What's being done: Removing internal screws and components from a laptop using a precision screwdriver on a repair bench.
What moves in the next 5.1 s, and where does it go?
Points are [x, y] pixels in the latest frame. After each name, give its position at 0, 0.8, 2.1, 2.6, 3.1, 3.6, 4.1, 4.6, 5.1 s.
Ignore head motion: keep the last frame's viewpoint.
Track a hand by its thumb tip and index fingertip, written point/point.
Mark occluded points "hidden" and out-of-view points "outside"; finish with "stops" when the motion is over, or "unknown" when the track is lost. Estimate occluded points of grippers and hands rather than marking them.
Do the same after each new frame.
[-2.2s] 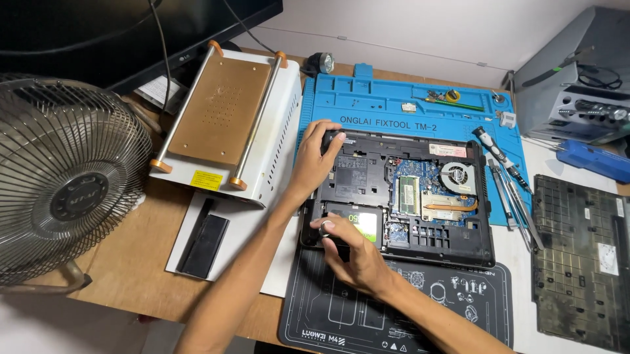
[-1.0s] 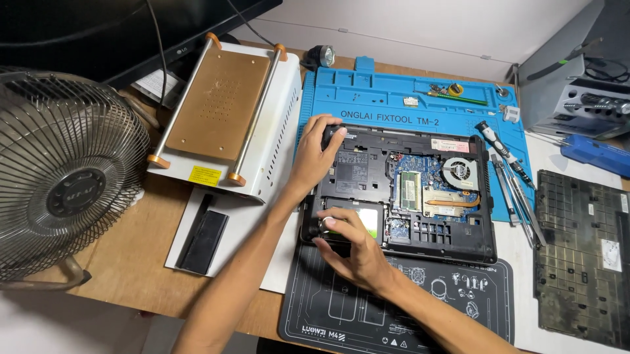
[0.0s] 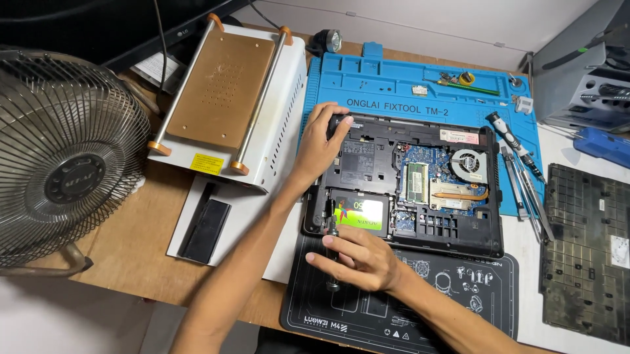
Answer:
silver precision screwdriver: [333, 254] [349, 242] [355, 225] [353, 226] [348, 237] [349, 247] [347, 244] [401, 241] [447, 241]
left hand: [348, 120]/[349, 114] [346, 114]/[348, 111] [370, 156]/[374, 163] [370, 183]/[370, 179] [375, 161]/[376, 157] [363, 84]/[364, 86] [354, 78]/[354, 88] [379, 80]/[373, 85] [418, 170]/[427, 118]
right hand: [355, 234]/[313, 254] [339, 233]/[338, 237] [323, 226]/[345, 239] [321, 225]/[341, 235] [317, 242]/[339, 247] [321, 256]/[339, 256] [315, 267]/[338, 257] [383, 227]/[384, 225] [431, 217]/[422, 206]

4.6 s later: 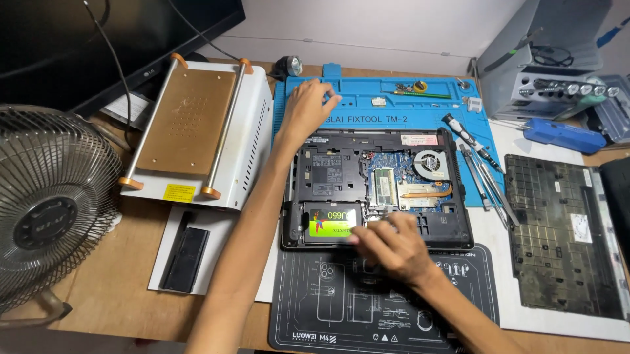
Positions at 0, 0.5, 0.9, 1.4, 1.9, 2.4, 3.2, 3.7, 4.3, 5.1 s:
silver precision screwdriver: [375, 246] [418, 239] [414, 240] [411, 240] [411, 238] [409, 238] [405, 240] [402, 240] [409, 240] [435, 225]
left hand: [336, 97]/[332, 102] [381, 176]/[385, 127] [384, 177]/[387, 127] [383, 175]/[386, 128] [382, 175]/[385, 128] [383, 174]/[386, 127] [383, 173]/[386, 128] [383, 172]/[384, 129] [380, 170]/[388, 135] [377, 200]/[402, 164]
right hand: [356, 234]/[357, 232] [401, 219]/[391, 209] [388, 219]/[385, 211] [387, 219]/[383, 210] [384, 217]/[382, 211] [384, 215]/[381, 212] [380, 215]/[380, 212] [380, 218]/[380, 211] [385, 217]/[383, 208] [420, 204]/[415, 200]

